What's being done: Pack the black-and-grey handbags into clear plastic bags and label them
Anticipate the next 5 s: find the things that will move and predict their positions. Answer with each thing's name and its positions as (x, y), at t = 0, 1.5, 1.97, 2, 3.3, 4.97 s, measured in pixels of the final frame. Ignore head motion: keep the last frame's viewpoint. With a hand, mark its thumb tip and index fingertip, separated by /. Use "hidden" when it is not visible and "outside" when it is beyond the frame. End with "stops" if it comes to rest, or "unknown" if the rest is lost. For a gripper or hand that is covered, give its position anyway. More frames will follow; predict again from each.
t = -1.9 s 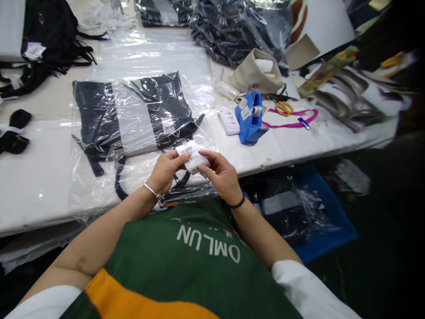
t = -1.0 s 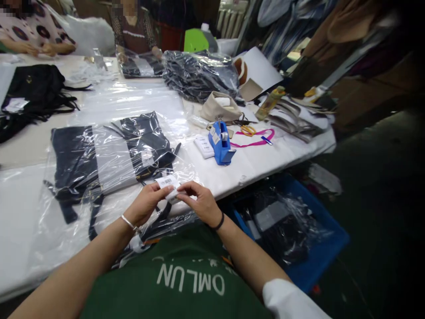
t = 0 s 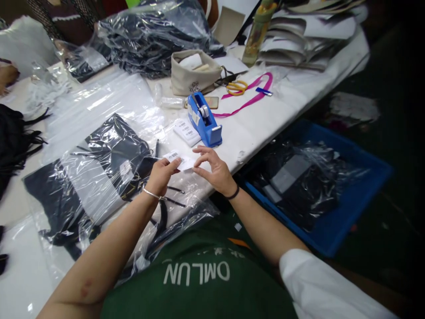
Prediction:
black-and-grey handbag in clear plastic bag: (92, 186) (92, 186) (92, 186) (92, 186) (92, 186) (104, 186)
white barcode label: (181, 160) (38, 173) (52, 182) (53, 182) (52, 180) hidden
left hand: (183, 158)/(181, 160) (87, 190)/(77, 183) (85, 191)/(78, 183) (85, 191)/(78, 183) (71, 205)/(71, 195) (66, 217)/(69, 221)
right hand: (194, 168)/(197, 165) (47, 174)/(59, 161) (61, 178)/(64, 168) (62, 178)/(64, 168) (133, 173)/(133, 162) (92, 184)/(96, 168)

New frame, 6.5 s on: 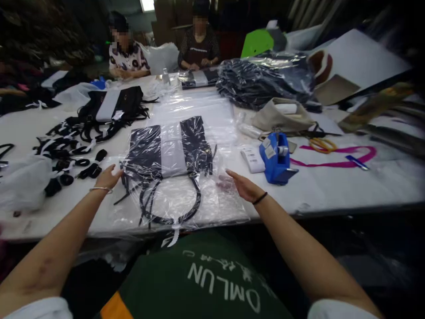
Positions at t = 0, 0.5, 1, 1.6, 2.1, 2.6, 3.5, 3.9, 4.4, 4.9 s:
left hand: (128, 169)/(120, 165) (141, 170)/(138, 171) (131, 218)/(128, 203) (144, 210)/(146, 203) (140, 218)/(141, 212) (124, 219)/(123, 205) (208, 194)/(206, 177) (192, 216)/(203, 207) (123, 217)/(117, 207) (127, 194)/(125, 191)
right hand: (228, 166)/(220, 168) (232, 187)/(230, 184) (258, 199)/(261, 192) (159, 192)/(158, 192) (154, 185)/(153, 187) (156, 192)/(154, 184) (238, 205)/(246, 212) (204, 167)/(204, 175) (164, 175)/(168, 166) (150, 182)/(158, 168)

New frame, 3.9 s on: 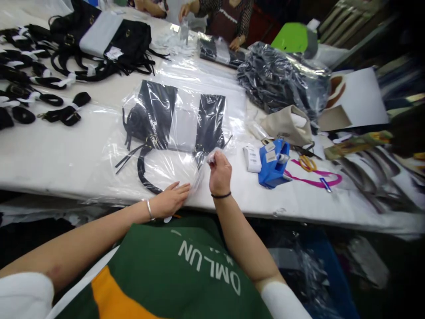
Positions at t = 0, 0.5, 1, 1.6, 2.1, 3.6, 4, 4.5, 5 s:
piece of clear tape: hidden hidden hidden hidden hidden hidden hidden (289, 176) (283, 188)
left hand: (184, 198)/(197, 191) (106, 183)/(100, 169) (122, 158)/(119, 154) (188, 142)/(183, 139) (175, 144)/(169, 146) stops
right hand: (217, 152)/(212, 160) (163, 149)/(169, 140) (146, 151)/(156, 139) (173, 143)/(166, 144) (180, 140)/(175, 144) (231, 179)/(229, 172) (233, 180)/(231, 177) (300, 173)/(291, 175) (287, 187)/(283, 190)

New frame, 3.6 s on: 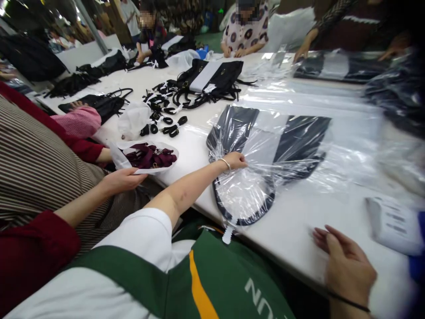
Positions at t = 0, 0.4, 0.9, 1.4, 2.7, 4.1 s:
piece of clear tape: hidden hidden outside outside (253, 169) hidden
right hand: (329, 236)/(327, 225) (334, 238)/(330, 233) outside outside (261, 174)/(257, 168) (287, 209)/(274, 196)

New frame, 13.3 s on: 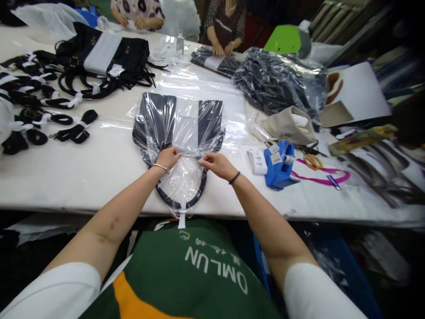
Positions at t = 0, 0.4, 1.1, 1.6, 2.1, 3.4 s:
piece of clear tape: hidden hidden hidden (293, 172) (287, 187) (192, 149)
right hand: (198, 161)/(202, 165) (194, 157)/(201, 151) (258, 162)/(257, 162) (300, 169)/(293, 172) (291, 185)/(288, 188) (194, 148)/(200, 144)

